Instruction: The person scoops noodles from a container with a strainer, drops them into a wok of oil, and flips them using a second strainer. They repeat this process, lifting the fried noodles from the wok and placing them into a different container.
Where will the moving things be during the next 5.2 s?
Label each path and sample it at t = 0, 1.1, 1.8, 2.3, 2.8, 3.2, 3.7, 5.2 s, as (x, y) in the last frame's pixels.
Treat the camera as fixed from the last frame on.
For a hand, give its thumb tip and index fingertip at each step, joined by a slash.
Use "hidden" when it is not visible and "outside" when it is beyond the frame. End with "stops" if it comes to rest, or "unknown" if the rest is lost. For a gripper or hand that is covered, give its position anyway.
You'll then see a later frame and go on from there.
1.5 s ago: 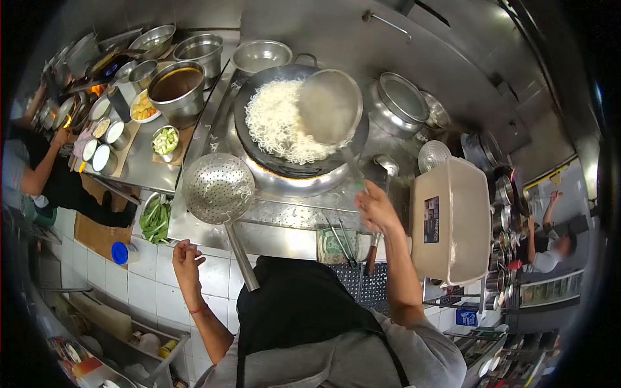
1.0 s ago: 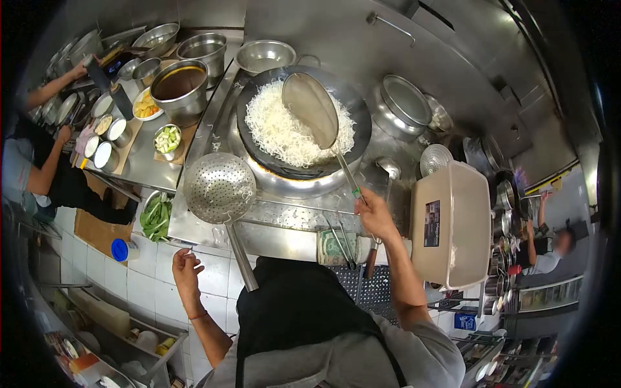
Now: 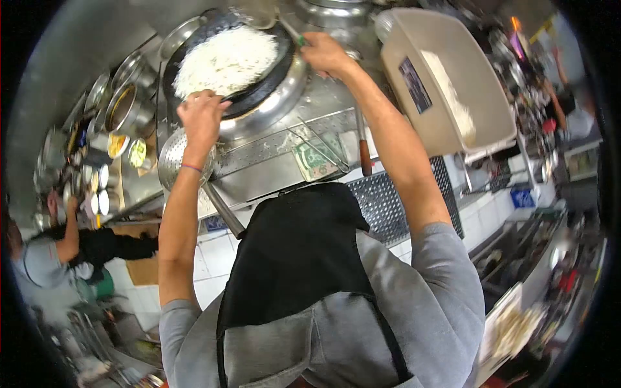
wire mesh strainer with green-banded handle: (256, 13) (247, 31) (186, 78) (239, 32) (224, 45) (231, 8) outside (242, 34)
perforated steel skimmer: (178, 162) (178, 162) (181, 158) (167, 165) (130, 145) (152, 84) (173, 63) (162, 43)
batch of white fried noodles: (226, 62) (226, 62) (204, 77) (196, 76) (194, 69) (196, 33) (198, 31) (168, 17)
left hand: (224, 102)/(220, 95) (202, 208)/(195, 209) (222, 214)/(228, 207) (217, 218)/(217, 209) (185, 213)/(182, 203) (195, 134)/(190, 138) (214, 90)/(212, 97) (162, 61)/(169, 61)
right hand: (306, 50)/(300, 47) (306, 57)/(302, 55) (304, 96)/(286, 84) (303, 62)/(299, 61) (290, 72)/(286, 71) (300, 57)/(295, 55) (291, 70)/(281, 63) (284, 54)/(280, 55)

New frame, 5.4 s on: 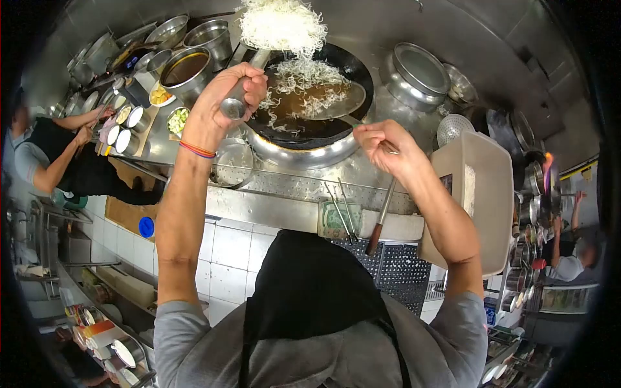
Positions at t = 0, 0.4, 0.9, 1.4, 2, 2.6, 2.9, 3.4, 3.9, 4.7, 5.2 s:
wire mesh strainer with green-banded handle: (335, 101) (313, 74) (310, 100) (329, 72) (320, 49) (361, 36) (334, 89) (292, 79) (329, 52) (314, 107) (297, 75)
perforated steel skimmer: (264, 47) (249, 54) (229, 60) (234, 65) (283, 67) (264, 62) (251, 48) (242, 48) (246, 46) (230, 56) (227, 56)
batch of white fried noodles: (282, 25) (271, 30) (255, 37) (253, 46) (299, 60) (283, 50) (271, 28) (265, 26) (266, 26) (253, 34) (250, 37)
left hand: (258, 71)/(266, 76) (245, 80)/(246, 84) (231, 93)/(239, 95) (235, 108)/(234, 113) (289, 92)/(282, 96) (259, 98)/(266, 103) (244, 72)/(253, 78) (236, 69)/(247, 74) (236, 72)/(246, 77) (225, 81)/(236, 86) (222, 89)/(232, 94)
right hand: (364, 131)/(363, 127) (355, 127)/(355, 126) (387, 148)/(383, 148) (393, 147)/(389, 144) (371, 142)/(368, 118) (396, 131)/(392, 114) (362, 145)/(360, 141) (350, 135)/(348, 133) (386, 131)/(381, 123) (378, 153)/(376, 153) (340, 120)/(340, 119)

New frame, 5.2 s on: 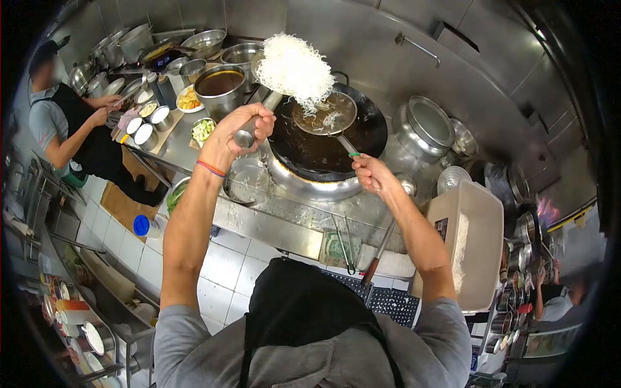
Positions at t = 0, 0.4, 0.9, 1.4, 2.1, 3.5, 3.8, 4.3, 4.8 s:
wire mesh strainer with green-banded handle: (326, 113) (355, 83) (320, 68) (332, 38) (379, 96) (303, 67) (306, 17) (315, 36) (328, 127)
perforated steel skimmer: (277, 82) (268, 96) (308, 108) (302, 104) (215, 138) (235, 184) stops
batch of white fried noodles: (294, 70) (281, 88) (317, 103) (314, 96) (228, 123) (244, 174) stops
left hand: (267, 111)/(273, 117) (265, 134)/(263, 137) (304, 132)/(303, 136) (291, 138)/(298, 141) (185, 204)/(201, 199) (227, 243)/(234, 237) (222, 237)/(232, 238) (208, 245)/(215, 244) (209, 239)/(213, 240)
right hand: (357, 159)/(356, 158) (382, 156)/(380, 155) (395, 140)/(388, 126) (400, 155)/(397, 135) (402, 176)/(400, 164) (341, 111)/(336, 109) (324, 58)/(323, 54) (344, 83)/(342, 76) (370, 196)/(377, 172)

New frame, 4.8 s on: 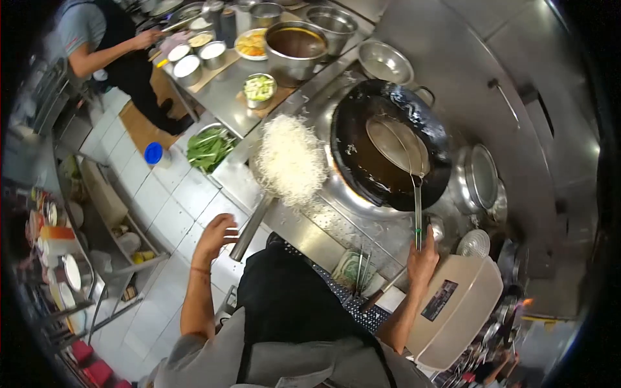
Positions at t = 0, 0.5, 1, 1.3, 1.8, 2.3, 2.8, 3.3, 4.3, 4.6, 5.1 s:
perforated steel skimmer: (279, 170) (279, 170) (279, 170) (279, 170) (279, 170) (279, 170) (276, 167) (270, 169) outside outside outside
batch of white fried noodles: (292, 160) (292, 160) (292, 160) (292, 160) (292, 160) (292, 160) (287, 156) (281, 154) outside (218, 387) (218, 387)
left hand: (231, 220)/(233, 220) (239, 222)/(238, 218) (305, 211)/(303, 201) (304, 227)/(304, 217) (286, 230)/(283, 220) (271, 220)/(267, 209) (273, 232)/(277, 234) (283, 243)/(285, 238) outside outside outside
right hand: (412, 244)/(430, 225) (333, 281)/(332, 279) (312, 277)/(312, 276) (322, 277)/(323, 275) (326, 280)/(328, 279) (332, 290)/(335, 289) (337, 299)/(338, 299) (360, 296)/(360, 298) (327, 302)/(326, 302) (331, 300)/(331, 302) (328, 303)/(326, 304)

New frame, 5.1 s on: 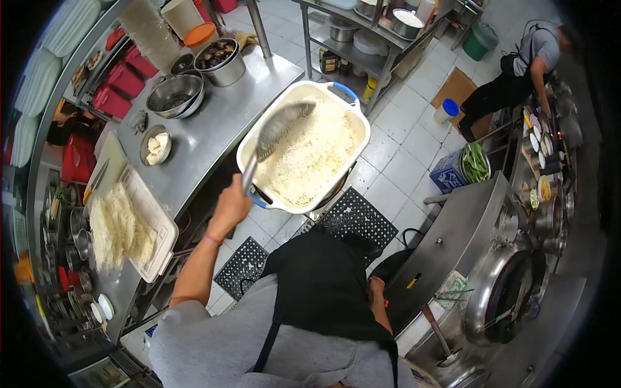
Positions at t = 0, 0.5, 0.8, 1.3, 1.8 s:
perforated steel skimmer: (283, 128) (284, 156) (268, 115) (273, 109) (441, 137)
left hand: (246, 195)/(239, 183) (242, 224)/(235, 209) (232, 202)/(224, 187) (229, 194)/(220, 178) (376, 188)/(381, 184)
right hand: (371, 277)/(368, 275) (370, 277)/(369, 276) (372, 279)/(371, 275) (373, 278)/(373, 277) (386, 274)/(385, 273)

